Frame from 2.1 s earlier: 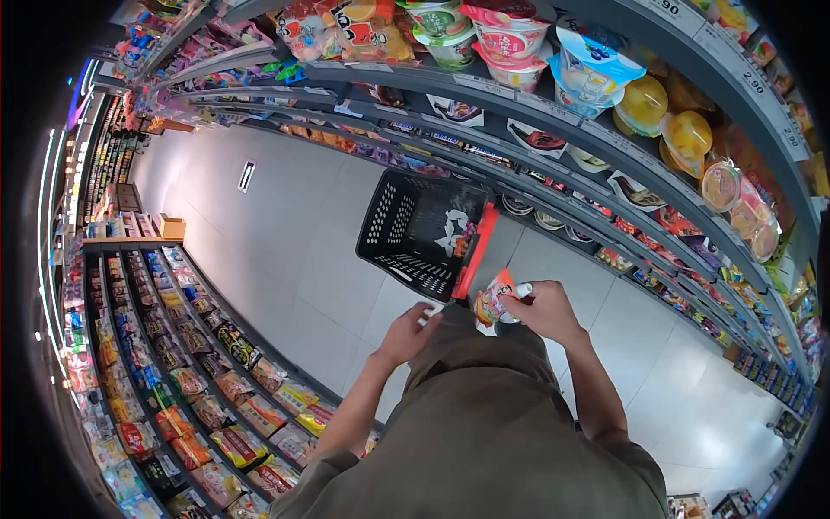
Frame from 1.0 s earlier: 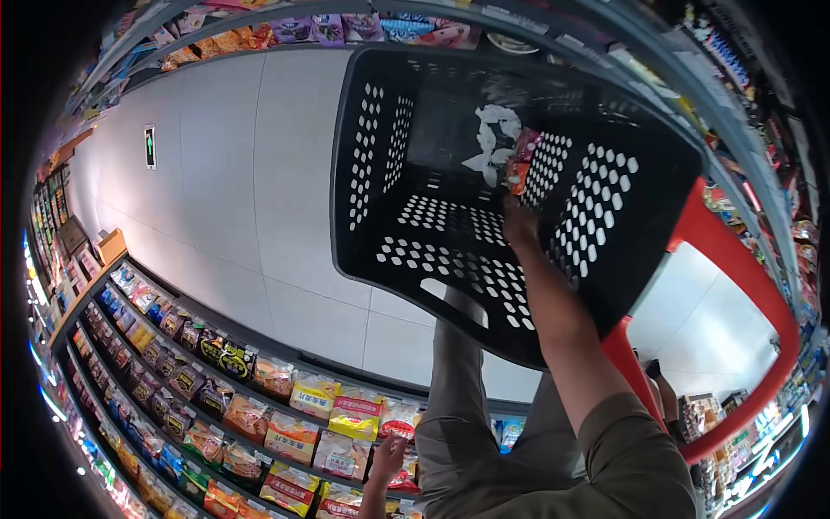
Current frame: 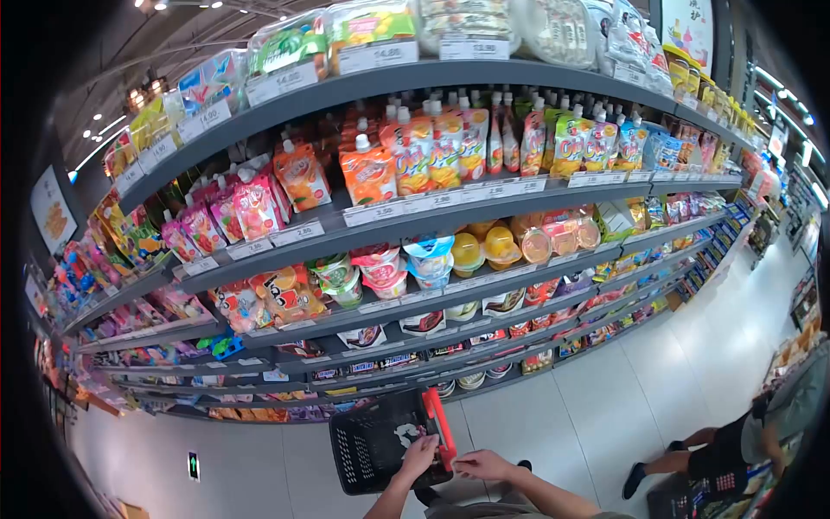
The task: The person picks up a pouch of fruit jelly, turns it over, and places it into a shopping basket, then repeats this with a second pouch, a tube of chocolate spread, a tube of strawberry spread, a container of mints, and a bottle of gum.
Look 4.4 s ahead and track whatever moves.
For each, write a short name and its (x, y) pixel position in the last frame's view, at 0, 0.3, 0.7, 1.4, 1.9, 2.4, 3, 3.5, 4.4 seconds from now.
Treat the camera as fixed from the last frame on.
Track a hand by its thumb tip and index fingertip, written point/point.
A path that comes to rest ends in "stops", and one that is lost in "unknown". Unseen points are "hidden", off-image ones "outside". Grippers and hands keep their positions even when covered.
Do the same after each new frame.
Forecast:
black shopping basket with red handle: (386, 441) (391, 445) (403, 440) (427, 437) (443, 445) (447, 451) (441, 453) stops
green Cici jelly pouch: (569, 145) (569, 145) (569, 145) (569, 145) (569, 145) (569, 145) (563, 150) (605, 134) (637, 273)
left hand: (431, 440)/(432, 445) (455, 423)/(454, 435) (465, 427)/(457, 441) (500, 394)/(499, 407) (513, 397)/(515, 406) (515, 394)/(519, 410) (499, 433)/(507, 439) (476, 407)/(485, 410) (651, 315)/(631, 285)
right hand: (453, 466)/(450, 467) (547, 452)/(544, 453) (567, 425)/(562, 424) (570, 383)/(568, 382) (602, 335)/(590, 336) (627, 139)/(617, 118) (570, 134)/(569, 125) (622, 125)/(619, 116) (636, 232)/(636, 236)

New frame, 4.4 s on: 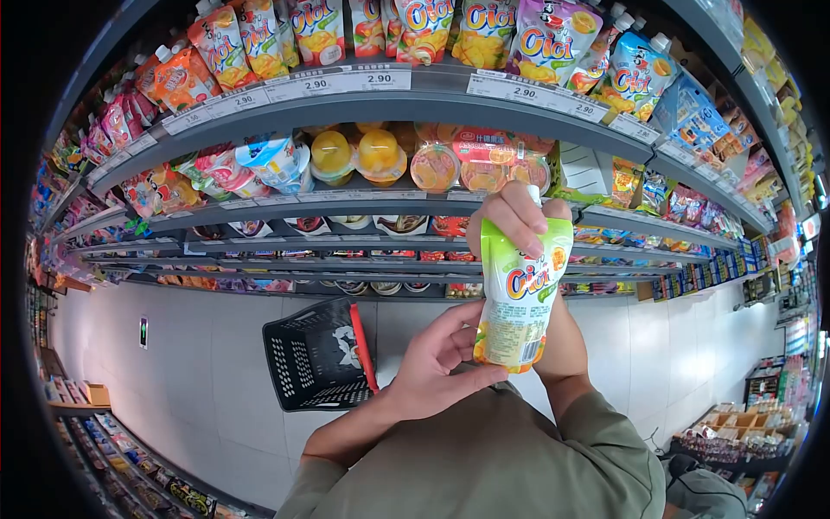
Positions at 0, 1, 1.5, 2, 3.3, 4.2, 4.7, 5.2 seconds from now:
black shopping basket with red handle: (319, 354) (319, 354) (319, 354) (319, 354) (319, 354) (321, 362) (350, 361) (389, 356)
green Cici jelly pouch: (520, 292) (459, 318) (450, 334) (295, 355) (340, 368) hidden hidden hidden
left hand: (501, 378)/(500, 306) (430, 324)/(498, 354) (407, 406)/(415, 409) (346, 461)/(352, 465) (316, 431)/(320, 433) (373, 349)/(379, 359) (403, 361)/(394, 372) (466, 349)/(464, 373)
right hand: (547, 221)/(546, 228) (471, 269)/(475, 274) (455, 324)/(459, 317) (294, 350)/(304, 340) (339, 367)/(348, 365) (477, 409)/(475, 407) (540, 392)/(534, 390) (562, 369)/(559, 369)

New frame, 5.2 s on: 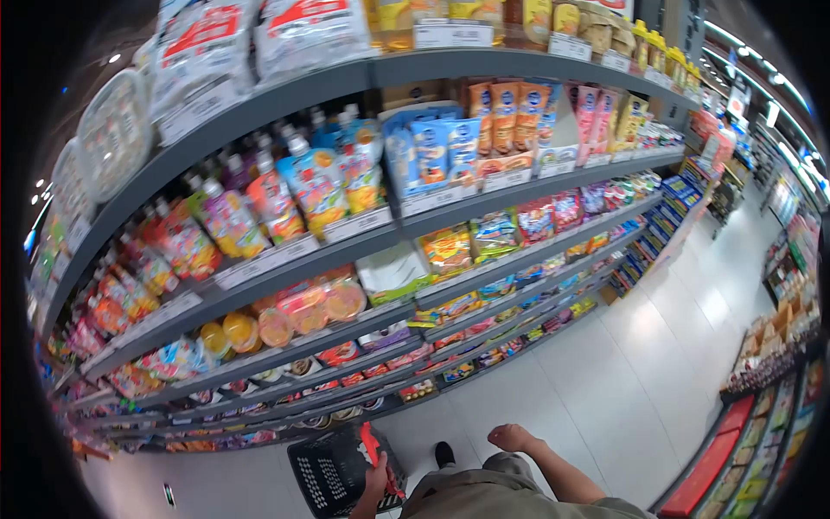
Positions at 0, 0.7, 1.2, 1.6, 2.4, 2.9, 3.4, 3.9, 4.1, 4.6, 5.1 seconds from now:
black shopping basket with red handle: (342, 472) (368, 464) (386, 460) stops
blue Cici jelly pouch: (362, 174) (362, 174) (362, 174) (362, 174) (356, 170) (355, 170) (360, 167) (399, 174) (453, 155) (490, 355) (549, 354)
left hand: (382, 453)/(390, 473) (413, 442)/(420, 458) (449, 430)/(450, 445) (450, 432)/(456, 449) (451, 437)/(456, 452) (451, 437)/(456, 452) (449, 437)/(455, 450) (450, 436)/(453, 449) (449, 435)/(438, 446) (440, 388)/(491, 385) (552, 396)/(541, 372)
right hand: (490, 438)/(491, 438) (519, 401)/(517, 400) (506, 383)/(496, 381) (397, 176)/(386, 157) (363, 148)/(370, 133) (355, 152)/(358, 126) (345, 160)/(360, 143) (414, 147)/(429, 148) (493, 154)/(489, 132) (507, 335)/(493, 331) (578, 317)/(555, 311)

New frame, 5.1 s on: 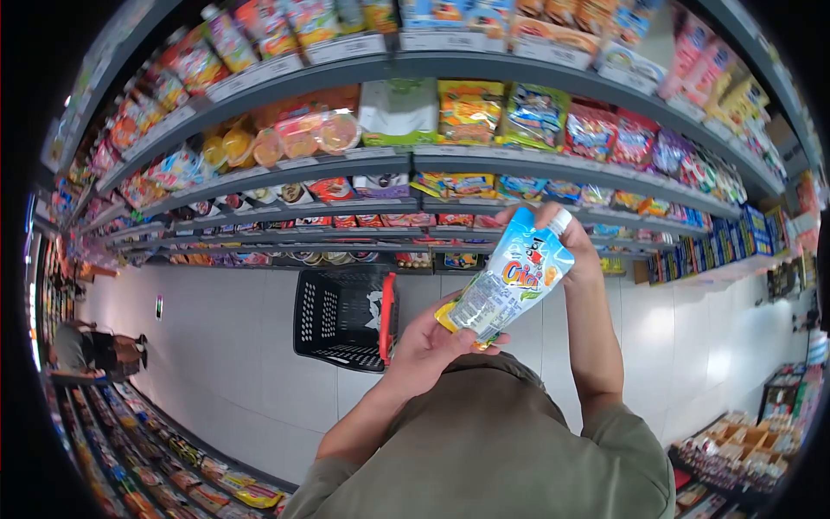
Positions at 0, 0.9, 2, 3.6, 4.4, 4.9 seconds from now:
black shopping basket with red handle: (344, 319) (344, 319) (344, 319) (346, 316) (379, 319) (395, 319)
blue Cici jelly pouch: (510, 279) (410, 329) (373, 322) hidden hidden hidden
left hand: (471, 330)/(483, 294) (371, 369)/(409, 382) (367, 474)/(382, 480) (386, 322)/(396, 339) (448, 322)/(447, 344) (473, 310)/(472, 323)
right hand: (559, 251)/(532, 225) (427, 317)/(431, 309) (366, 324)/(374, 319) (531, 448)/(533, 438) (540, 389)/(537, 386) (564, 367)/(564, 364)

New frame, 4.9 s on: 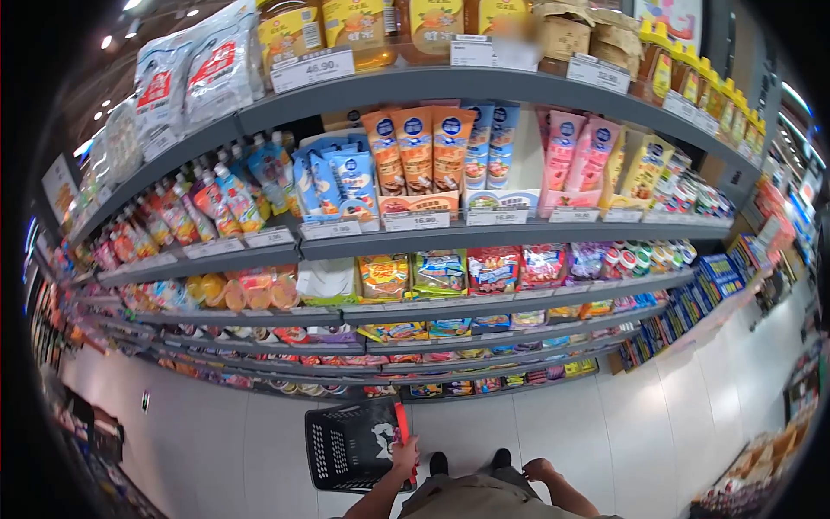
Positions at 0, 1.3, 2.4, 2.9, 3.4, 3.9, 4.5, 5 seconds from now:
orange chocolate spread tube: (450, 149) (450, 148) (451, 383) (462, 454) (377, 465) (332, 488) (347, 458) (387, 461)
left hand: (416, 437)/(415, 448) (381, 443)/(396, 451) (416, 423)/(454, 417) (433, 472)/(447, 479) (365, 514)/(385, 513) (306, 502)/(302, 490) (346, 515)/(360, 517) outside
right hand: (524, 476)/(525, 473) (439, 143)/(448, 142) (456, 357)/(456, 362) (466, 438)/(470, 441) (376, 466)/(376, 464) (350, 475)/(325, 484) (341, 455)/(346, 453) (377, 465)/(386, 463)

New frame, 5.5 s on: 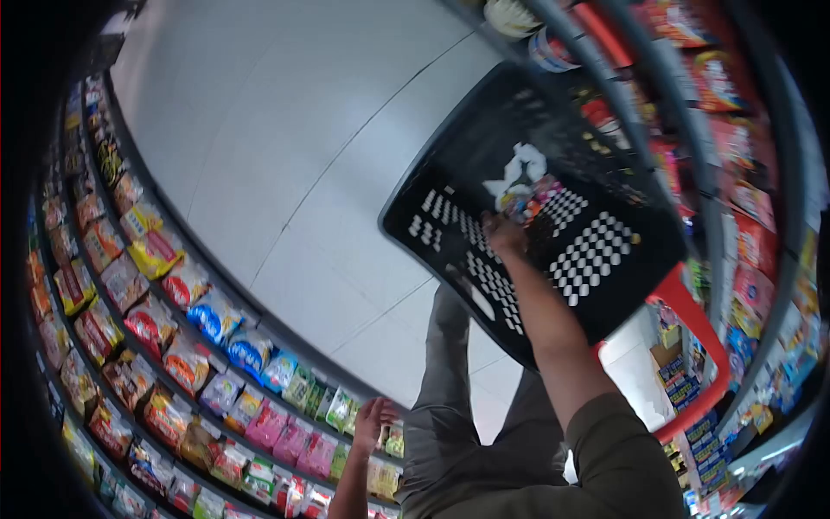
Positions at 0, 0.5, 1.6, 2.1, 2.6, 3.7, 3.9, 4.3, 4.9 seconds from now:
black shopping basket with red handle: (534, 214) (534, 214) (602, 306) (634, 346) (637, 342) (682, 429) (686, 446) (690, 443) hidden
left hand: (380, 399)/(388, 402) (371, 373)/(372, 370) (677, 410)/(654, 401) (701, 417)/(667, 424) (696, 402)/(663, 405) (704, 432)/(672, 442) (707, 439)/(674, 448) (706, 428)/(675, 431) unknown
right hand: (487, 223)/(495, 223) (638, 391)/(633, 368) (684, 500)/(685, 489) outside unknown

